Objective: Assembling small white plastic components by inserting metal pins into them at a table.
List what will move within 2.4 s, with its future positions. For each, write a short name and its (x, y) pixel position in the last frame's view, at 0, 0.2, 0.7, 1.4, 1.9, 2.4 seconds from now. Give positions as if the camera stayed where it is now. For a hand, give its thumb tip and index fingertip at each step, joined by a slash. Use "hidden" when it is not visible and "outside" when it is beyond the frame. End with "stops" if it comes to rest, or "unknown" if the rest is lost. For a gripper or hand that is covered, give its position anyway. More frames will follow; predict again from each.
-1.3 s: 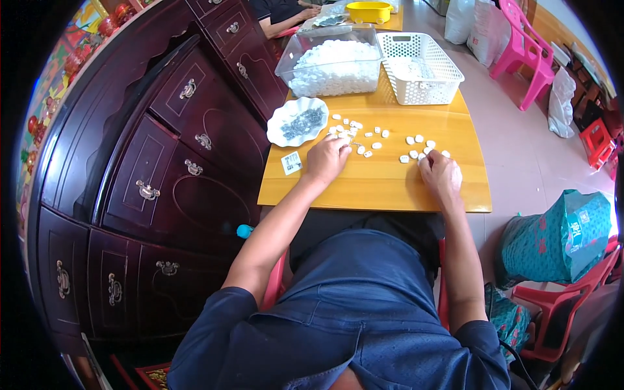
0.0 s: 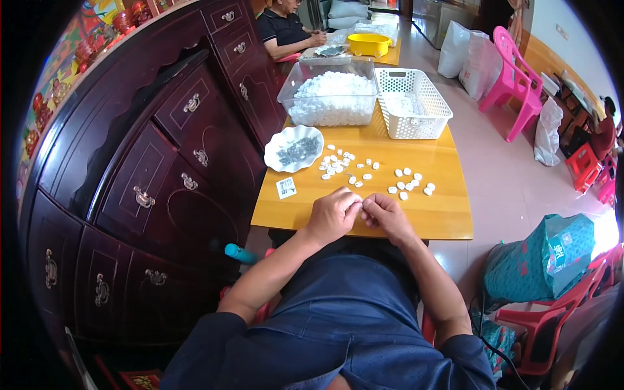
left hand: (360, 203)/(358, 202) (356, 203)/(354, 203) (353, 208)/(351, 210) (353, 208)/(351, 210) (352, 204)/(350, 206) (338, 193)/(338, 195)
right hand: (366, 200)/(364, 209) (364, 203)/(364, 209) (362, 210)/(365, 212) (361, 210)/(364, 212) (362, 207)/(363, 214) (366, 172)/(369, 172)

